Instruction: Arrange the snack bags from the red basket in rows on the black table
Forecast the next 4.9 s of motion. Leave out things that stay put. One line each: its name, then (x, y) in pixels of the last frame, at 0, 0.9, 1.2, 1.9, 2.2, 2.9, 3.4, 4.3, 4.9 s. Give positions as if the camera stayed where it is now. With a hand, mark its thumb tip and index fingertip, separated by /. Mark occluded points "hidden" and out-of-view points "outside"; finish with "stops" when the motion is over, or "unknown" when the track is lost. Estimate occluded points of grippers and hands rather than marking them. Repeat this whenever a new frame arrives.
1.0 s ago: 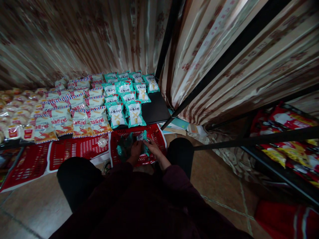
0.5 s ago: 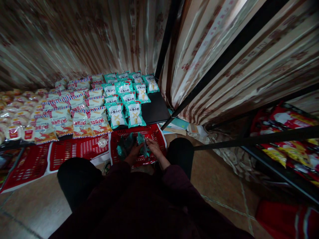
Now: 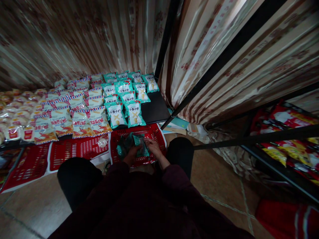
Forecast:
teal and white snack bag: (141, 145) (139, 144) (138, 144) (138, 142) (142, 141) (144, 142) (149, 140) (161, 135) (160, 124)
left hand: (143, 145)/(142, 142) (138, 147)/(139, 144) (138, 146)/(137, 144) (138, 143)/(140, 141) (139, 142)/(140, 139) (144, 144)/(142, 140) (147, 146)/(144, 139) (156, 142)/(155, 134) (156, 131)/(154, 124)
right hand: (146, 142)/(143, 140) (145, 145)/(142, 142) (145, 147)/(143, 142) (143, 146)/(141, 142) (140, 147)/(141, 142) (147, 144)/(147, 141) (151, 141)/(153, 139) (166, 139)/(162, 137) (166, 125)/(163, 124)

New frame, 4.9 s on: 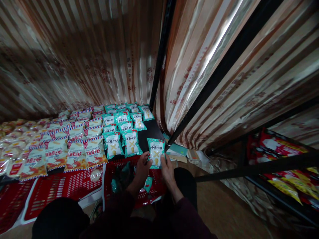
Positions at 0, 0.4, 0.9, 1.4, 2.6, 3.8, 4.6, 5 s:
teal and white snack bag: (156, 153) (155, 143) (154, 132) (153, 127) (152, 119) stops
left hand: (153, 161)/(150, 154) (152, 150)/(148, 144) (151, 139)/(146, 134) (149, 133)/(147, 129) (148, 127)/(147, 123) (151, 128)/(148, 120) (152, 129)/(148, 121) (153, 130)/(150, 123)
right hand: (162, 155)/(160, 153) (161, 144)/(159, 142) (160, 139)/(160, 134) (159, 134)/(159, 130) (155, 129)/(157, 122) (153, 130)/(154, 122) stops

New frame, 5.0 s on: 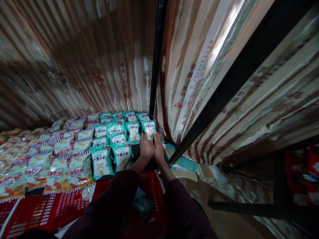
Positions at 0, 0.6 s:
left hand: (151, 142)/(147, 133) (147, 161)/(152, 157)
right hand: (153, 143)/(153, 134) (150, 160)/(147, 151)

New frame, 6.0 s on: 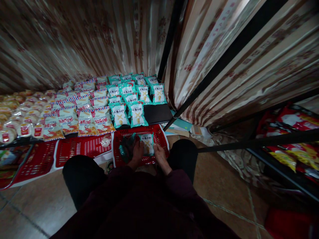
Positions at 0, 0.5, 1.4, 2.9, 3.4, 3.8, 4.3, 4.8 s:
teal and white snack bag: (146, 144) (149, 144) (151, 143) (152, 141) (154, 142) (154, 142) (156, 140) (156, 138)
right hand: (154, 144)/(151, 146) (158, 144)/(155, 148) (156, 148)/(155, 142) (160, 143)/(157, 140) (162, 142)/(158, 142) (162, 142)/(158, 144) (165, 140)/(163, 139) (165, 139)/(161, 133)

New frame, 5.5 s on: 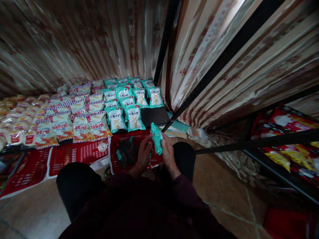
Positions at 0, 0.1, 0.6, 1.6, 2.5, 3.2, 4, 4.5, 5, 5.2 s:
teal and white snack bag: (157, 138) (157, 138) (159, 137) (160, 130) (157, 120) (157, 112) (150, 105) (146, 104) stops
left hand: (152, 142)/(152, 137) (153, 142)/(153, 136) (154, 141)/(156, 134) (157, 141)/(159, 134) (152, 134)/(156, 125) (155, 124)/(156, 114) (152, 118)/(151, 108) (152, 118)/(149, 107) (152, 115)/(149, 107) (152, 114)/(149, 107)
right hand: (163, 141)/(161, 132) (164, 140)/(160, 132) (161, 140)/(163, 131) (166, 134)/(166, 128) (164, 122)/(164, 120) (163, 113)/(162, 111) (156, 108)/(156, 105) (152, 107)/(152, 104) stops

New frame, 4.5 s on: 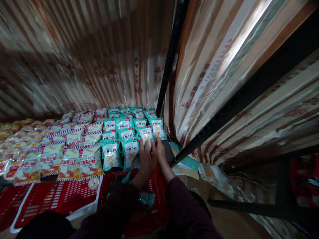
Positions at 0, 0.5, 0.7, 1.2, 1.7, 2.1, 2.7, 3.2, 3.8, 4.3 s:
left hand: (151, 154)/(149, 141) (152, 151)/(149, 141) (152, 150)/(149, 140) (151, 152)/(149, 141) (151, 150)/(148, 140) (151, 154)/(149, 141) (147, 134)/(149, 129) (139, 121)/(141, 120) (138, 118)/(140, 118) (138, 115)/(139, 115)
right hand: (153, 140)/(153, 136) (152, 140)/(152, 137) (152, 140)/(153, 136) (152, 141)/(152, 135) (151, 141)/(151, 135) (150, 141)/(151, 134) (146, 145)/(151, 133) (143, 145)/(151, 132) (143, 143)/(150, 132) (142, 140)/(148, 129)

